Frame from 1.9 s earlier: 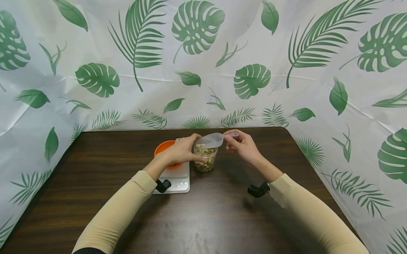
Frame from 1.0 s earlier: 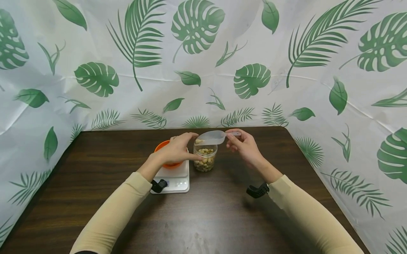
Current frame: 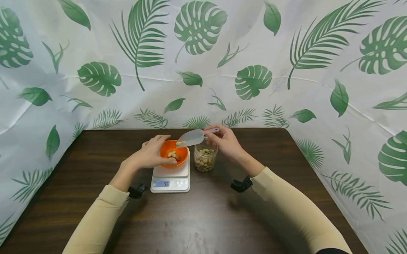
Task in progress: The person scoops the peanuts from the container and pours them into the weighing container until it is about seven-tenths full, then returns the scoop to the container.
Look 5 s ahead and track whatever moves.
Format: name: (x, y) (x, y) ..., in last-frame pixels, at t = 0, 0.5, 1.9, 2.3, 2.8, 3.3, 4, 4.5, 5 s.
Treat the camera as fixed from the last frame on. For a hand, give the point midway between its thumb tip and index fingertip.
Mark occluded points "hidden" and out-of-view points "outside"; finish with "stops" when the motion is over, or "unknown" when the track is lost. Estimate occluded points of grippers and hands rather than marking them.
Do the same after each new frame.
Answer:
translucent plastic scoop: (195, 137) (190, 140) (208, 135) (212, 135) (214, 137) (214, 140) (213, 142) (210, 144) (209, 144)
left hand: (181, 148) (180, 151) (192, 147) (197, 146) (205, 146) (211, 146) stops
right hand: (213, 132) (206, 134) (225, 129) (229, 129) (228, 132) (224, 137) (222, 138) (217, 142) (217, 141)

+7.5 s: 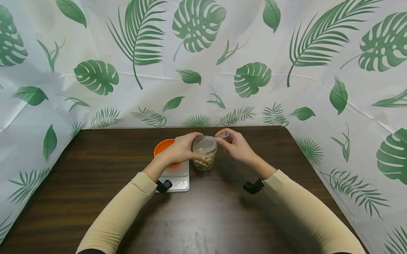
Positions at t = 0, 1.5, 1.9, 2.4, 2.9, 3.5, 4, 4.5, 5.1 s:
translucent plastic scoop: (209, 143) (211, 141) (212, 140) (214, 138) (216, 136) (208, 136) (198, 135) (191, 140) (195, 139)
left hand: (211, 146) (211, 146) (211, 146) (211, 146) (208, 145) (196, 146) (181, 146) (177, 150) (176, 151)
right hand: (222, 138) (228, 136) (230, 136) (233, 135) (234, 133) (227, 131) (217, 131) (206, 135) (211, 134)

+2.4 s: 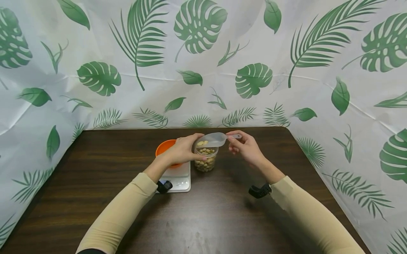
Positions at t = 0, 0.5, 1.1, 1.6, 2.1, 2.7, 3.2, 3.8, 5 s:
translucent plastic scoop: (216, 139) (217, 137) (209, 136) (200, 136) (193, 140) (196, 140) (205, 138) (220, 133) (208, 146)
left hand: (213, 147) (209, 146) (197, 146) (183, 147) (178, 151) stops
right hand: (234, 136) (236, 134) (229, 132) (219, 132) (208, 135) (212, 134) (223, 132) (237, 129) (221, 142)

